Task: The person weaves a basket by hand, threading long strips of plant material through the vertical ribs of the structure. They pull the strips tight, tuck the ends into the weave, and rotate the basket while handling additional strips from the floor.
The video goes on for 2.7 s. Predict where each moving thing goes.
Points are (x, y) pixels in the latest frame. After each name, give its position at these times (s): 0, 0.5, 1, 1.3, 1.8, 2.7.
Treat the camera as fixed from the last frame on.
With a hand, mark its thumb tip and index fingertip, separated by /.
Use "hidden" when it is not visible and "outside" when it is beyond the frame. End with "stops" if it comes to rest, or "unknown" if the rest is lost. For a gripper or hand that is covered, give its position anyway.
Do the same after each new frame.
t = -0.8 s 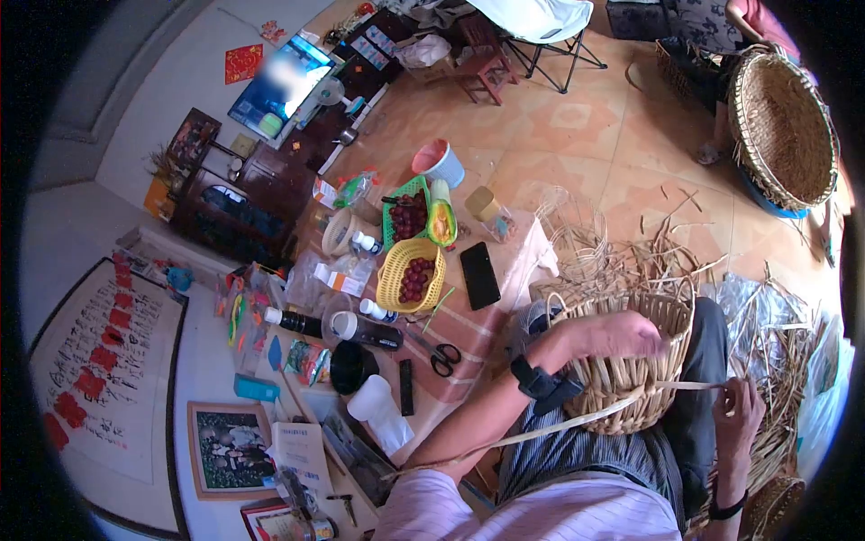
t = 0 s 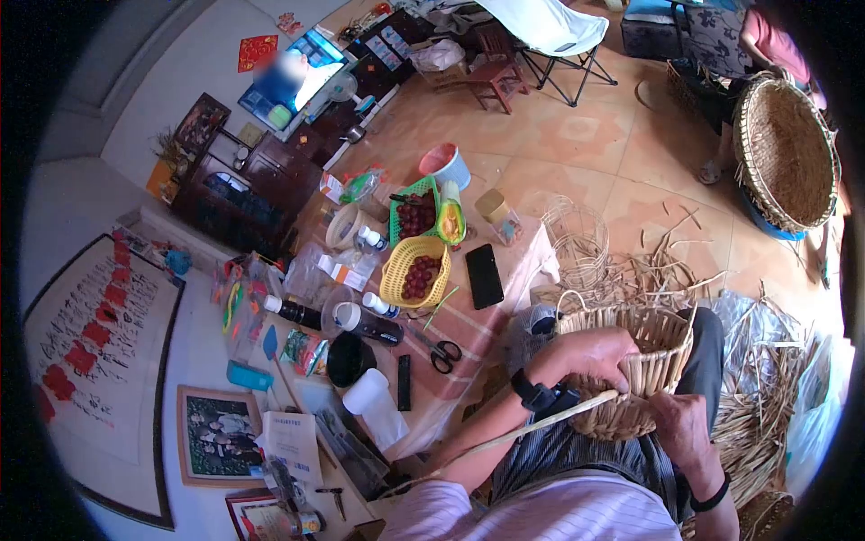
long dried plant strip: (507, 437) (507, 437) (500, 436) (509, 420) (728, 368) (747, 441)
shorter dried plant strip: (649, 398) (654, 400) (694, 403) (694, 403) (694, 407) (696, 412)
left hand: (621, 397)/(627, 378) (624, 393)/(634, 374) (627, 383)/(624, 366) (625, 368)/(621, 366) (631, 371)/(625, 358) (673, 402)/(666, 398)
right hand: (651, 413)/(657, 413) (673, 404)/(673, 405) (615, 424)/(624, 402) (611, 388)/(605, 369) (730, 361)/(707, 396) (730, 450)/(723, 444)

